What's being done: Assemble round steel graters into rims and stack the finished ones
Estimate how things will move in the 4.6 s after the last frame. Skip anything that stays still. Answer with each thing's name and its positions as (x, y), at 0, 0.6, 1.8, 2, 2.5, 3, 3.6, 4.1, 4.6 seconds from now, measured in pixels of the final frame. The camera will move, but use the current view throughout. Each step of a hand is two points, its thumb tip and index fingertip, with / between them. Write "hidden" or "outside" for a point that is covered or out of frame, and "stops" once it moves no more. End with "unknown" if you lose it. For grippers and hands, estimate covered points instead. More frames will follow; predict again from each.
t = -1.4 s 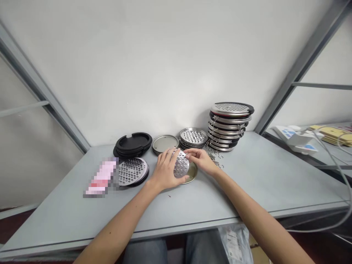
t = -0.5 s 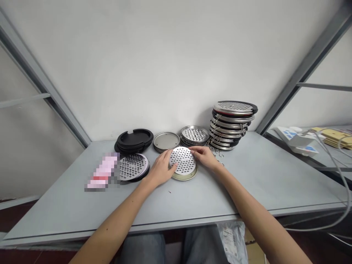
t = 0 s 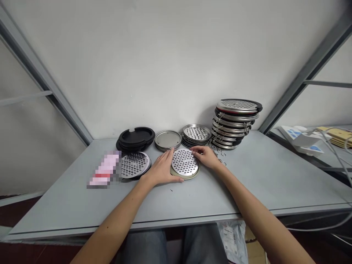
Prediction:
left hand: (184, 183)/(175, 148) (183, 182)/(173, 149) (183, 182)/(177, 156) unknown
right hand: (193, 152)/(189, 151) (191, 155)/(187, 155) (190, 157)/(187, 156) (190, 156)/(188, 157) (190, 157)/(189, 159) (192, 154)/(190, 156) (193, 152)/(191, 152) (193, 154)/(191, 155) (192, 156)/(190, 157)

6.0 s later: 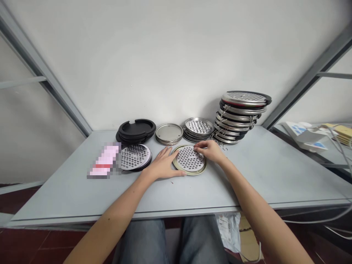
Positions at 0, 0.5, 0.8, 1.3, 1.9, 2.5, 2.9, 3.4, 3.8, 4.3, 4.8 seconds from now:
right hand: (195, 149)/(195, 149) (194, 146)/(192, 146) (194, 147)/(193, 147) (195, 148)/(193, 149) (194, 152)/(193, 152) (194, 151)/(193, 150) (194, 150)/(192, 151) (193, 151)/(187, 151) (193, 151)/(188, 151) (192, 151)/(188, 152) (187, 154)/(183, 150)

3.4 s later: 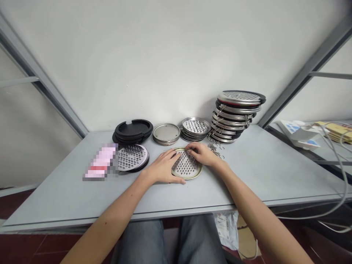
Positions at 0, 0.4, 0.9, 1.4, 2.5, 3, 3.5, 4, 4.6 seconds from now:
right hand: (190, 151)/(185, 151) (190, 151)/(185, 150) (189, 151)/(185, 152) (184, 153)/(180, 150) (184, 150)/(180, 151) (184, 148)/(181, 153) (182, 150)/(180, 154) (183, 150)/(182, 157) (183, 151)/(182, 158)

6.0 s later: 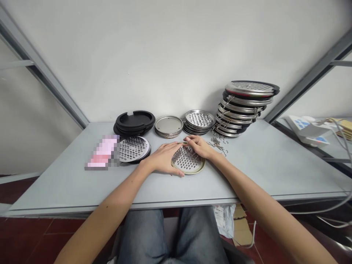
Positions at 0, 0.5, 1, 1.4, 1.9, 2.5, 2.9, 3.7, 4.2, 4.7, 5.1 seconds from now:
flat perforated steel grater disc: (188, 158) (186, 155) (187, 152) stops
gold-rimmed round tray with blue underside: (188, 159) (187, 156) (187, 153) stops
rimmed perforated steel grater lid: (200, 119) (200, 119) (200, 119) (200, 119) (200, 119) (200, 119) (199, 118) (199, 118) (196, 116) (189, 126) (187, 129)
left hand: (184, 178)/(184, 143) (183, 176)/(185, 144) (182, 169)/(183, 140) (183, 168)/(179, 138) (184, 169)/(180, 138) (183, 167)/(178, 141) (183, 166)/(178, 141) (182, 166)/(178, 140) (184, 163)/(176, 132) (184, 149)/(171, 122) (183, 150)/(173, 123)
right hand: (186, 139)/(182, 147) (192, 134)/(185, 141) (191, 139)/(188, 138) (192, 138)/(189, 137) (191, 139)/(189, 138) (199, 134)/(194, 130) (200, 128)/(197, 125) (206, 122)/(202, 121) (211, 122)/(209, 121) (207, 121)/(201, 124) (204, 122)/(197, 122)

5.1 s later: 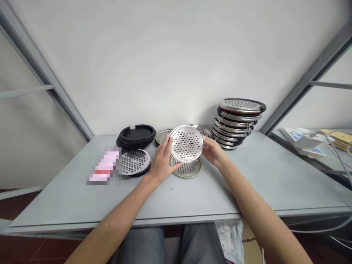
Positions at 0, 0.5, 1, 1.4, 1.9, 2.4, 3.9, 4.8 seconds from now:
gold-rimmed round tray with blue underside: (186, 168) (186, 168) (186, 168) (186, 168) (186, 168) (187, 166) (188, 160) (187, 160)
rimmed perforated steel grater lid: (186, 143) (183, 146) (188, 156) (186, 160) (185, 161) (188, 161) (188, 153) (188, 154)
left hand: (182, 163)/(173, 137) (181, 162)/(169, 137) (187, 173)/(173, 142) (184, 176)/(175, 143) (180, 178)/(176, 147) (183, 172)/(181, 151) (180, 161)/(179, 152) (182, 167)/(181, 152)
right hand: (201, 136)/(195, 136) (193, 159)/(193, 135) (199, 168)/(196, 146) (198, 172)/(193, 150) (196, 174)/(193, 150) (195, 164)/(192, 150) (196, 164)/(195, 149) (195, 163)/(195, 146)

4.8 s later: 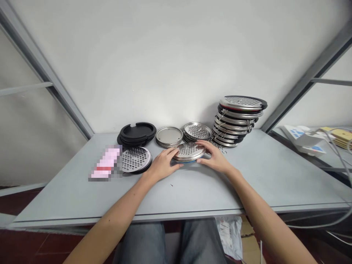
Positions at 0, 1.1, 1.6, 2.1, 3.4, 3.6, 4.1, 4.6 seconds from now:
gold-rimmed round tray with blue underside: (189, 157) (188, 156) (188, 153) (188, 156) (193, 150) (195, 150) (196, 155) (193, 156)
left hand: (182, 165)/(181, 149) (181, 159)/(184, 149) (179, 156)/(179, 146) (183, 161)/(187, 151) (180, 157)/(180, 147) stops
right hand: (196, 160)/(195, 143) (196, 158)/(193, 148) (201, 152)/(198, 147) (197, 155)/(195, 143) stops

